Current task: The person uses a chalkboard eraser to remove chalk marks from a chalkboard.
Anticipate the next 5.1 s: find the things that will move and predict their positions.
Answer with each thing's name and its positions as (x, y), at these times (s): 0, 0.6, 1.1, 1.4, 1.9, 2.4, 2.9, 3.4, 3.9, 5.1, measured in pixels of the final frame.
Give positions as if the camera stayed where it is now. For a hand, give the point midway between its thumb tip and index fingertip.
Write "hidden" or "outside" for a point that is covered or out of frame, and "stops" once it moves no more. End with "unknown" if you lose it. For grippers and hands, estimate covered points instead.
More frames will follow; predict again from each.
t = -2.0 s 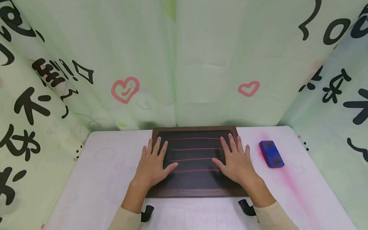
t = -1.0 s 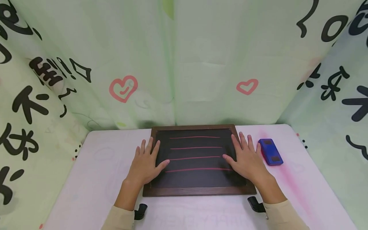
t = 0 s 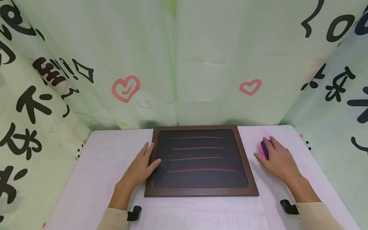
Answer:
blue chalkboard eraser: (270, 151) (271, 151) (272, 152) (272, 151) (271, 151) (269, 146) (255, 137) (243, 135) (233, 134) (213, 134)
right hand: (262, 146) (271, 147) (275, 149) (275, 150) (274, 151) (273, 146) (259, 138) (247, 134) (239, 133) (219, 132)

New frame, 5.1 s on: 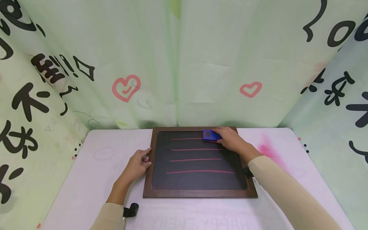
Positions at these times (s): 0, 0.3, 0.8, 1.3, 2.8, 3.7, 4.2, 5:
blue chalkboard eraser: (214, 135) (209, 136) (194, 135) (175, 136) (189, 136) (220, 139) (222, 140) (203, 138)
right hand: (218, 134) (213, 134) (199, 134) (182, 136) (194, 136) (224, 139) (226, 139) (208, 136)

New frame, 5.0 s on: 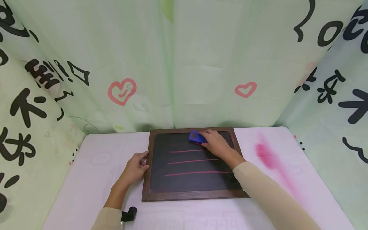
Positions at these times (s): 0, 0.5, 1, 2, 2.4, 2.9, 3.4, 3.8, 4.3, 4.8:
blue chalkboard eraser: (200, 139) (181, 139) (167, 141) (171, 141) (181, 140) (199, 140) (217, 139) (218, 139) (218, 143) (217, 148)
right hand: (205, 137) (186, 138) (173, 140) (176, 140) (187, 140) (205, 139) (221, 138) (223, 138) (223, 143) (222, 148)

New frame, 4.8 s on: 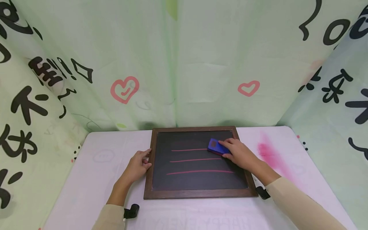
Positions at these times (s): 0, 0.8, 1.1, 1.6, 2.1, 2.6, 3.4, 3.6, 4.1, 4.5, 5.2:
blue chalkboard eraser: (219, 148) (214, 146) (208, 146) (195, 145) (180, 146) (167, 149) (169, 151) (176, 151) (194, 149) (214, 148) (223, 149)
right hand: (225, 147) (218, 146) (213, 146) (200, 145) (185, 145) (173, 149) (176, 151) (181, 151) (200, 148) (219, 148) (228, 148)

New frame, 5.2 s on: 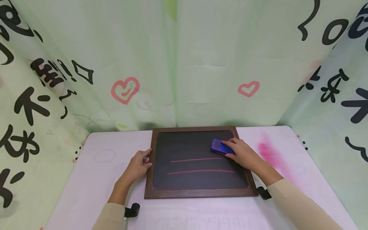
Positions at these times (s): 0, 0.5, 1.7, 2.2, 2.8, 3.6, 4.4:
blue chalkboard eraser: (223, 148) (215, 146) (169, 149) (166, 151) (178, 150) (205, 148) (221, 152)
right hand: (228, 148) (220, 146) (175, 148) (172, 151) (183, 149) (211, 148) (227, 152)

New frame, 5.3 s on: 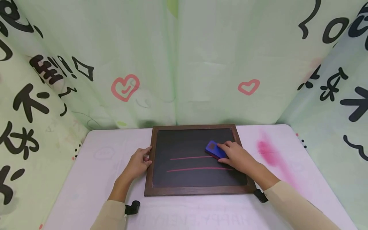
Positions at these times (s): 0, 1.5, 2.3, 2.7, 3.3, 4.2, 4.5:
blue chalkboard eraser: (217, 151) (172, 153) (166, 159) (173, 159) (196, 157) (225, 155) (218, 154)
right hand: (222, 152) (178, 153) (172, 159) (179, 158) (201, 156) (230, 155) (223, 154)

